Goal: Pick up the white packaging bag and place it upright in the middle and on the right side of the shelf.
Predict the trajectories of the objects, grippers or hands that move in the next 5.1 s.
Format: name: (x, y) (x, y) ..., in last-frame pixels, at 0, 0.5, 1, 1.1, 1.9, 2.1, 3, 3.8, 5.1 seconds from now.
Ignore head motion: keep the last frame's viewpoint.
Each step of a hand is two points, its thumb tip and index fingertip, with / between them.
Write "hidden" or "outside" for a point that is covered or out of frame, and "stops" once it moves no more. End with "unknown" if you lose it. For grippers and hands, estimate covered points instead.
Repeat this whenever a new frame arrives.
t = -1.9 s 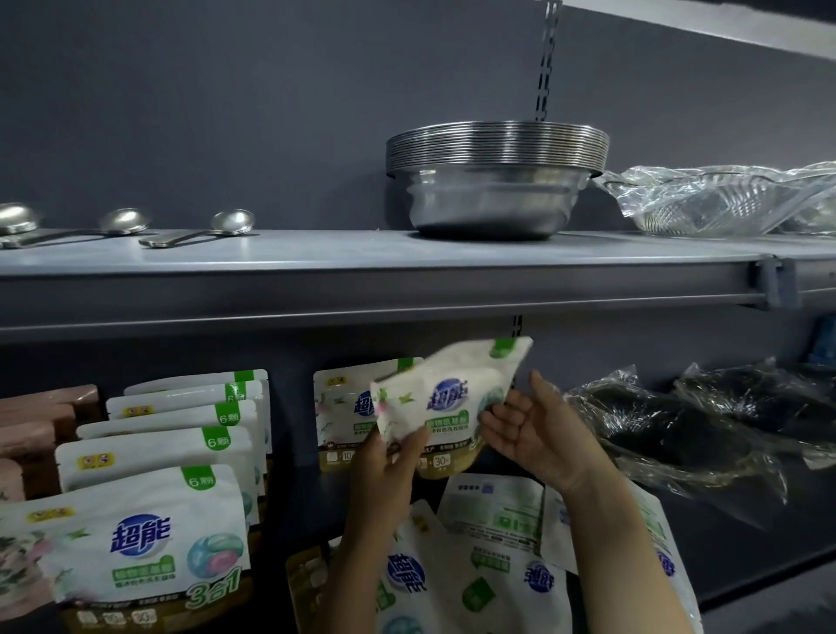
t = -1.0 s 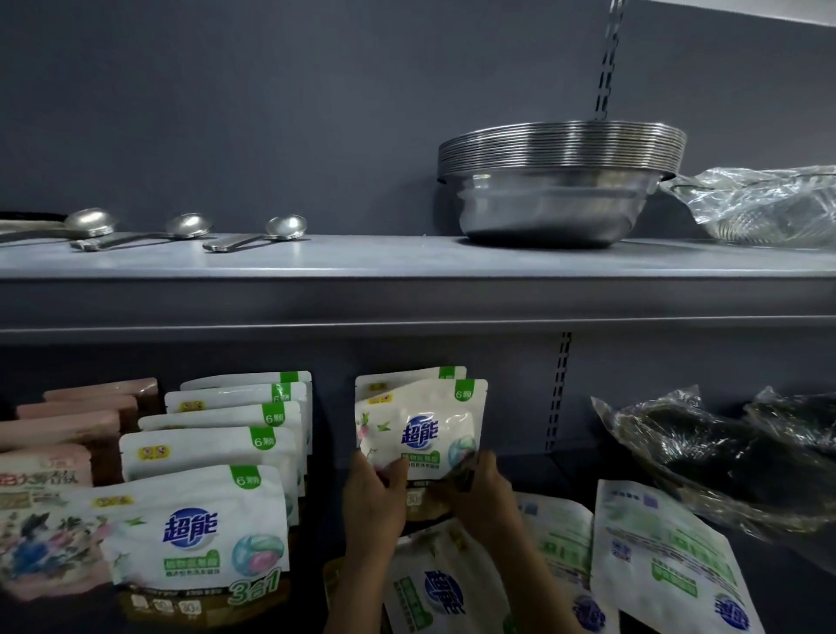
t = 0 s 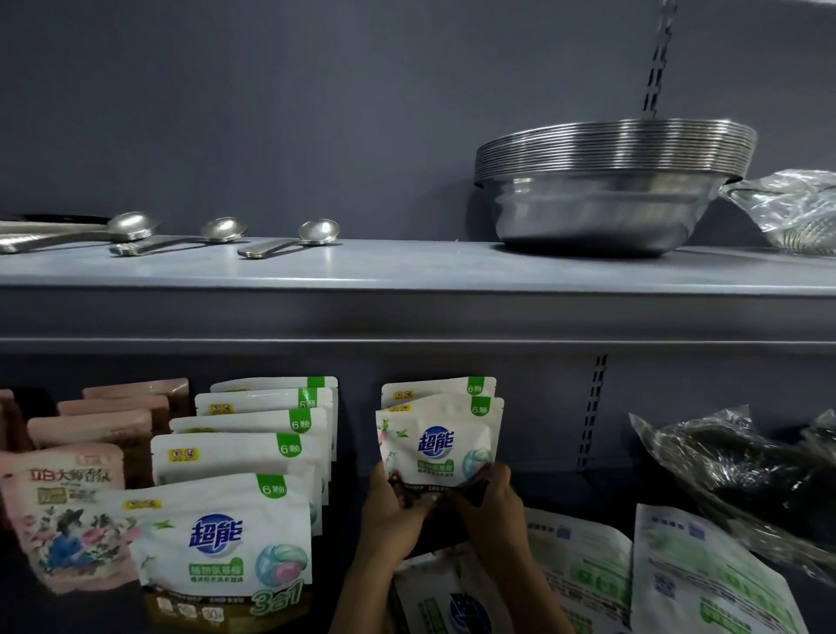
white detergent pouch: (438, 452) (438, 452) (445, 402) stops
white detergent pouch: (451, 604) (451, 604) outside outside (425, 486) (443, 464) (444, 487) (444, 485) (432, 469)
white detergent pouch: (579, 575) (579, 575) (579, 575) (579, 575) (579, 575) (579, 575) (579, 575) (579, 575) (587, 594)
left hand: (438, 495)/(403, 451) (440, 501)/(402, 458) (458, 561)/(449, 528) (449, 560)/(448, 560) (369, 415)/(371, 408) (385, 410)/(356, 388) (405, 503)/(374, 467) (404, 495)/(383, 487) (535, 551)/(534, 519)
right hand: (450, 496)/(478, 482) (476, 488)/(508, 476) (520, 493)/(522, 500) (523, 494)/(520, 503) (468, 518)/(463, 464) (472, 503)/(477, 454) (476, 500)/(494, 491) (487, 504)/(499, 488) (637, 550)/(627, 551)

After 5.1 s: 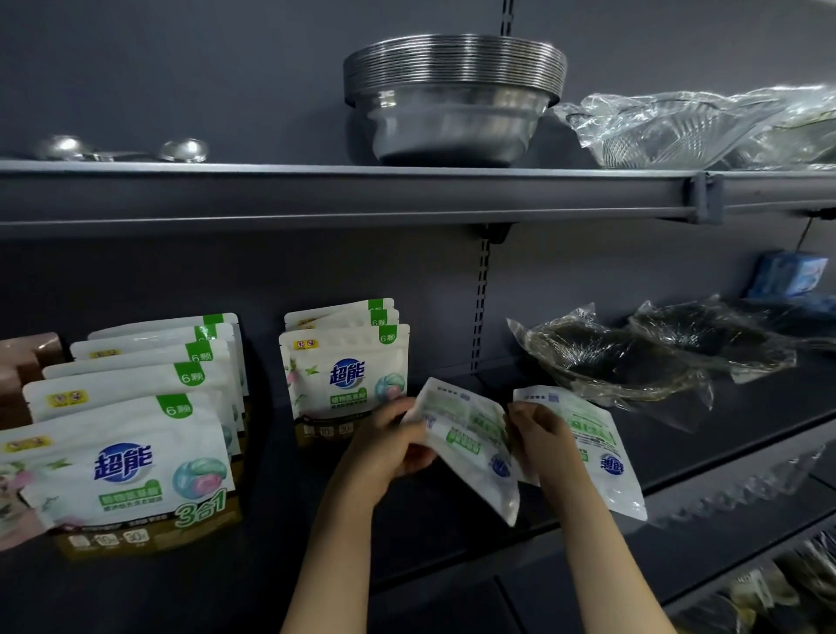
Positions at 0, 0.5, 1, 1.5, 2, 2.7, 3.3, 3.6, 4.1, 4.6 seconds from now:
white detergent pouch: (466, 442) (476, 402) (434, 388) (364, 399) (354, 413) (353, 407) stops
left hand: (430, 424)/(429, 403) (428, 353)/(443, 356) (354, 346)/(357, 344) (308, 374)/(332, 377) (312, 391)/(322, 398) (349, 423)/(320, 411) (343, 424)/(273, 416) (416, 413)/(387, 408) (496, 424)/(476, 411) (526, 443)/(512, 431)
right hand: (507, 412)/(500, 414) (525, 388)/(513, 374) (462, 395)/(466, 365) (400, 405)/(402, 379) (375, 448)/(400, 417) (363, 457)/(395, 416) (368, 439)/(413, 403) (473, 415)/(483, 399) (533, 484)/(524, 439) (562, 536)/(532, 459)

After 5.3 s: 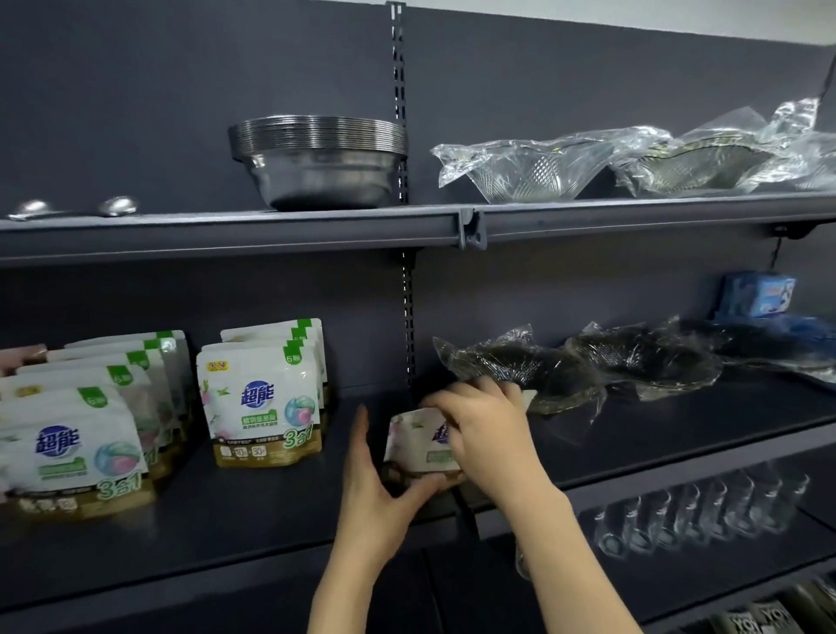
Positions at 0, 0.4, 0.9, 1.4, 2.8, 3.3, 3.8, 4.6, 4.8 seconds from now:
white detergent pouch: (444, 442) (406, 451) (333, 416) (255, 436) (255, 426) (260, 429) (260, 430) (257, 424) (259, 423)
left hand: (444, 475)/(374, 399) (385, 453)/(381, 440) (308, 422)/(292, 408) (247, 441)/(213, 428) (177, 417)/(223, 412) (172, 418)/(233, 415) (188, 409)/(231, 408) (197, 403)/(238, 403) (203, 405)/(245, 414)
right hand: (457, 425)/(426, 411) (413, 407)/(401, 370) (339, 474)/(381, 409) (260, 479)/(307, 433) (338, 403)/(336, 406) (330, 411)/(297, 420) (337, 401)/(294, 413) (321, 400)/(289, 407) (319, 399)/(287, 408)

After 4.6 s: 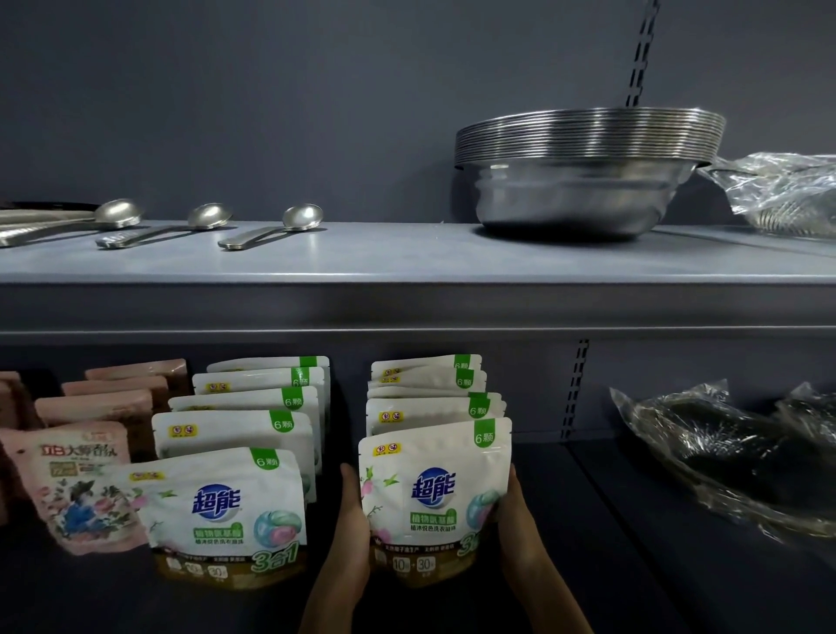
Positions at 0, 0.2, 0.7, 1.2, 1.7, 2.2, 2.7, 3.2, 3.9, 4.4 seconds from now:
left hand: (356, 458)/(400, 461) (361, 459)/(398, 469) (358, 454)/(399, 463) (353, 456)/(394, 457) (334, 452)/(396, 458) (359, 388)/(337, 375) (255, 401)/(257, 372) (57, 393)/(103, 371) (145, 474)/(194, 476) (165, 465)/(219, 465)
right hand: (498, 468)/(462, 475) (498, 467)/(464, 479) (499, 463)/(462, 471) (506, 464)/(460, 473) (533, 451)/(498, 459) (558, 393)/(553, 366) (439, 427)/(429, 391) (305, 421)/(310, 390) (322, 464)/(285, 465) (306, 460)/(299, 458)

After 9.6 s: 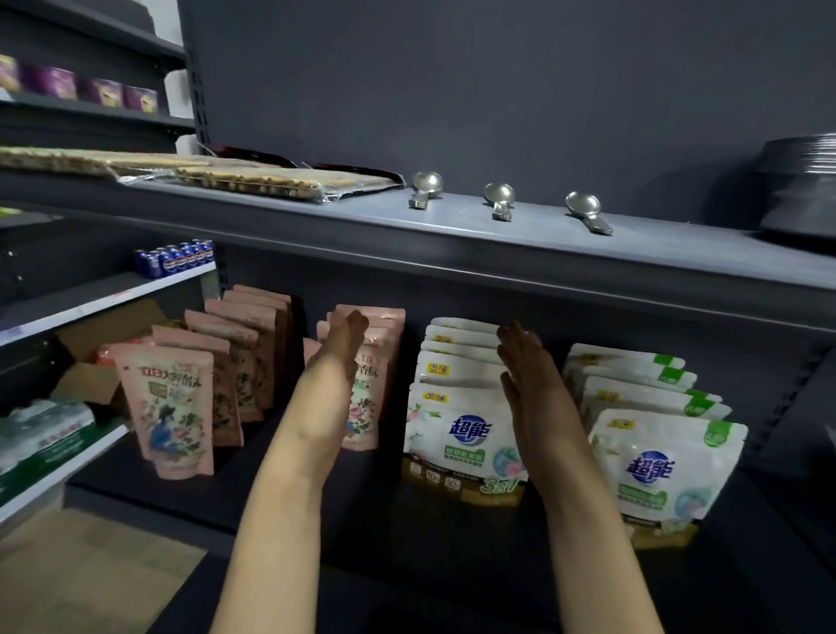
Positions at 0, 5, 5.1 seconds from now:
left hand: (351, 313)/(365, 307) (281, 328)/(295, 334) (288, 310)/(302, 313)

